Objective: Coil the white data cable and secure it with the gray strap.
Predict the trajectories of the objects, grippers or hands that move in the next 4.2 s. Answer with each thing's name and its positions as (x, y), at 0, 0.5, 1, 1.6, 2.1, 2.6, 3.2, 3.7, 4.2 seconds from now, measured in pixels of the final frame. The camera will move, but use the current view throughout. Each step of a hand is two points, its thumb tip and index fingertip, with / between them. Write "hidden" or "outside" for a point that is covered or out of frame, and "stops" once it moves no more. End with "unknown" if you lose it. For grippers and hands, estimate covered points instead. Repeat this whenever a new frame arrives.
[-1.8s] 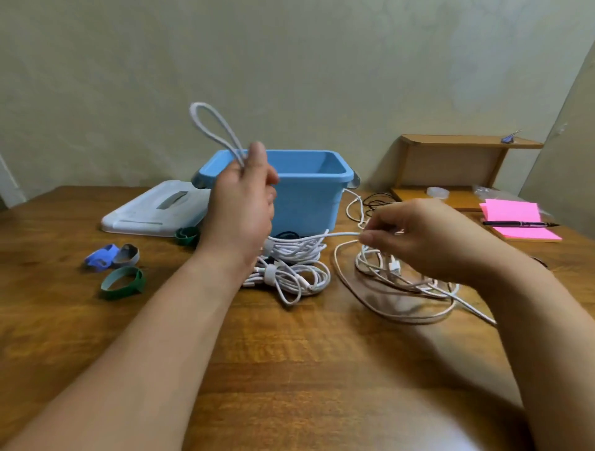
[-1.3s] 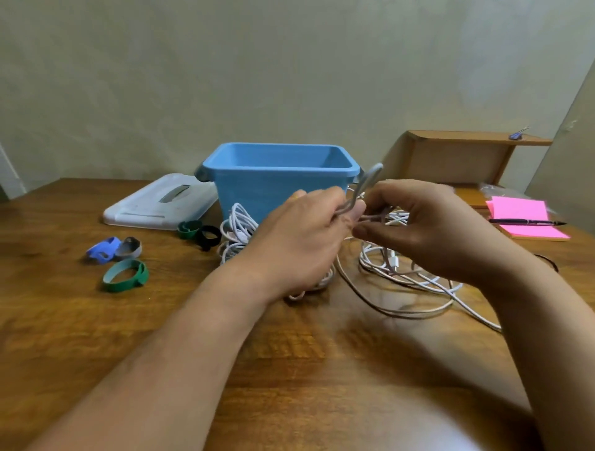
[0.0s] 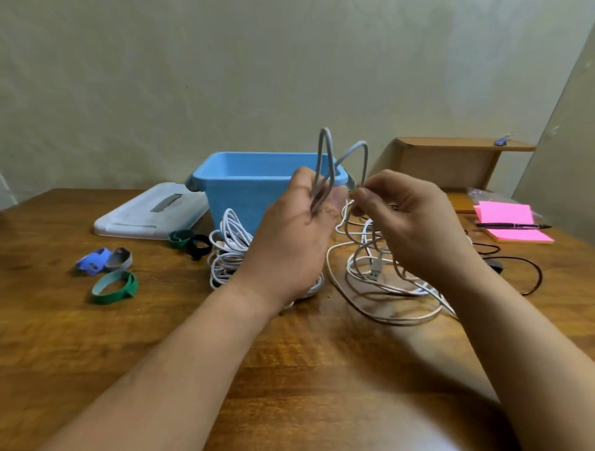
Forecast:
white data cable: (321, 193) (276, 182) (276, 172) (287, 182) (276, 173) (335, 206) (325, 197) (229, 154) (271, 178)
left hand: (344, 188)/(335, 211) (299, 168)/(321, 195) (290, 162)/(311, 183) (303, 167)/(318, 191) (292, 158)/(313, 179) (351, 198)/(350, 228) (344, 175)/(353, 216) (252, 129)/(271, 163) (293, 158)/(304, 186)
right hand: (358, 195)/(356, 203) (322, 232)/(322, 223) (370, 217)/(368, 205) (383, 191)/(400, 241) (376, 233)/(382, 227) (377, 177)/(373, 183) (375, 182)/(358, 174) (371, 244)/(367, 238) (368, 212)/(359, 208)

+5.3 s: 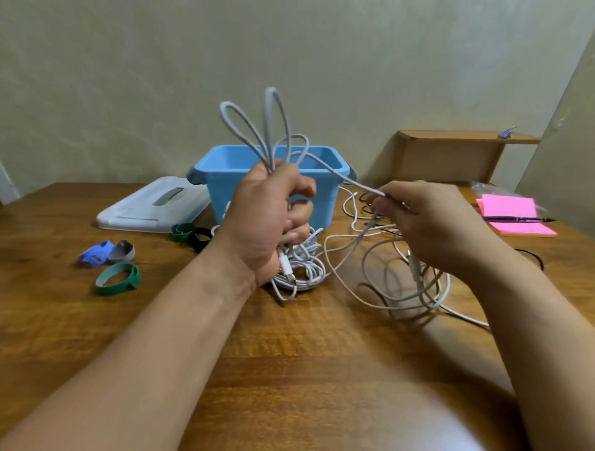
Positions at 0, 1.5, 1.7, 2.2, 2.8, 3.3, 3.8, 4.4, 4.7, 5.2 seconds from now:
white data cable: (272, 167) (263, 167) (264, 168) (312, 186) (217, 149) (325, 196) (306, 190) (319, 188) (364, 207) (381, 210)
left hand: (303, 183)/(298, 178) (253, 126)/(279, 156) (278, 131)/(284, 166) (345, 168)/(351, 178) (240, 127)/(249, 150) (351, 194)/(353, 215) (354, 174)/(336, 190) (343, 187)/(346, 193) (377, 228)/(375, 234) (396, 211)/(376, 250)
right hand: (376, 201)/(380, 215) (329, 243)/(325, 229) (353, 203)/(358, 181) (342, 189)/(342, 189) (366, 210)/(363, 231) (356, 196)/(360, 194) (342, 190)/(341, 219) (334, 188)/(335, 165) (354, 176)/(347, 165) (377, 140)/(388, 173)

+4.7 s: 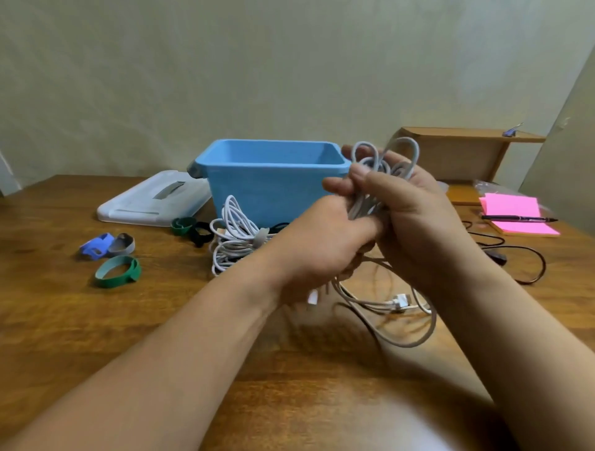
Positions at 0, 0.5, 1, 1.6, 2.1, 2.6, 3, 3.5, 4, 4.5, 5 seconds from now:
white data cable: (365, 203) (383, 206) (151, 157) outside (95, 198) (118, 212) (97, 202) (132, 214) (154, 213) (156, 217) (136, 204)
gray strap: (122, 245) (122, 245) (122, 245) (129, 244) (140, 199) (160, 228) (155, 209) (176, 222) (142, 228) (152, 216) (132, 206)
left hand: (379, 224)/(376, 230) (398, 207)/(377, 246) (157, 157)/(171, 198) outside/(42, 196) (114, 192)/(135, 215) (148, 216)/(151, 227) (135, 202)/(127, 221) (158, 218)/(163, 228) (183, 236)/(186, 231) (147, 211)/(179, 255) (123, 191)/(155, 209)
right hand: (356, 171)/(349, 160) (380, 135)/(391, 168) (157, 114)/(199, 138) (134, 247)/(126, 246) (142, 205)/(143, 205) (160, 215)/(168, 227) (162, 191)/(165, 203) (173, 177)/(171, 183) (144, 218)/(150, 236) (150, 211)/(165, 229) (137, 209)/(141, 218)

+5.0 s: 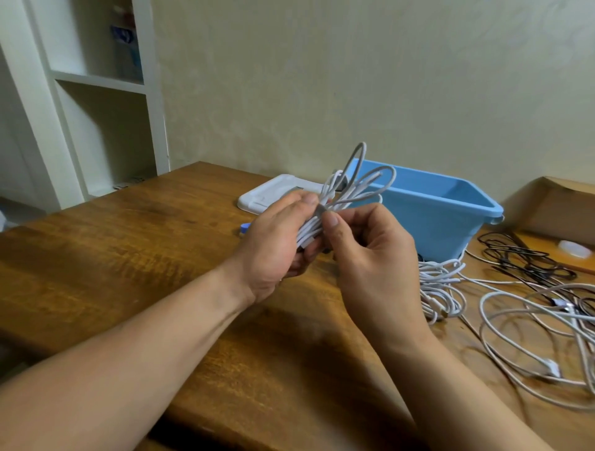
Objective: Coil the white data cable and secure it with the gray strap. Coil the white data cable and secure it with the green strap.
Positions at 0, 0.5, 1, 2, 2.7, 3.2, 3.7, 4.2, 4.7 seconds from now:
white data cable: (324, 210) (318, 204) (324, 207) (325, 210) (342, 212) (353, 207) (425, 202) (385, 246) (414, 251)
gray strap: (321, 211) (317, 205) (323, 208) (323, 214) (342, 211) (351, 206) (439, 206) (395, 252) (416, 248)
left hand: (311, 196)/(332, 217) (313, 188)/(348, 185) (319, 190)/(335, 204) (329, 220)/(325, 236) (330, 202)/(356, 239) (333, 194)/(358, 276) (332, 197)/(338, 239) (345, 220)/(338, 255) (354, 228)/(373, 236)
right hand: (330, 216)/(330, 224) (333, 217)/(325, 215) (336, 217)/(330, 217) (343, 217)/(336, 226) (346, 216)/(350, 227) (350, 209)/(317, 228) (409, 215)/(433, 204) (407, 256)/(383, 247) (546, 198)/(526, 181)

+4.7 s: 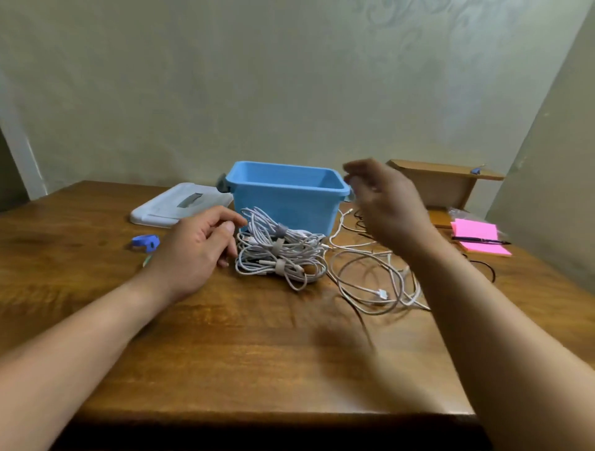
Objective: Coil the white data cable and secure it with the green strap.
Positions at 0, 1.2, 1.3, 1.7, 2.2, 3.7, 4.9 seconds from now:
white data cable: (390, 279) (311, 211) (308, 206) (292, 192) (339, 211) (322, 196) (294, 200)
left hand: (228, 222)/(245, 226) (319, 183)/(336, 198) (320, 184)/(334, 199) (295, 181)/(323, 179) (291, 180)/(323, 190) (323, 199)/(322, 222) (310, 190)/(329, 204)
right hand: (355, 178)/(346, 167) (359, 221)/(352, 185) (340, 205)/(333, 180) (308, 202)/(296, 194) (356, 182)/(344, 183) (332, 204)/(332, 209) (314, 222)/(318, 212)

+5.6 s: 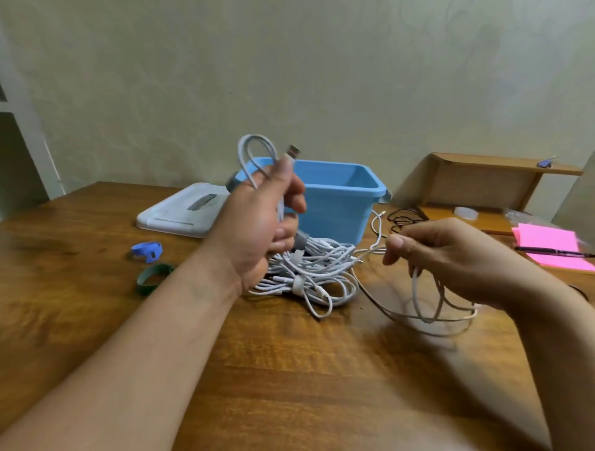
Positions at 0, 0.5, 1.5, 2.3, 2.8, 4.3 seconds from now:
white data cable: (268, 181) (341, 216) (323, 211) (332, 218) (243, 177) (315, 207)
left hand: (283, 160)/(298, 188) (368, 213)/(384, 215) (377, 216)/(346, 219) (375, 223)/(373, 221) (276, 163)/(268, 193) (347, 189)/(361, 209)
right hand: (391, 240)/(386, 264) (403, 195)/(379, 215) (350, 230)/(344, 252) (343, 249)/(332, 255) (374, 253)/(378, 271) (336, 244)/(336, 242)

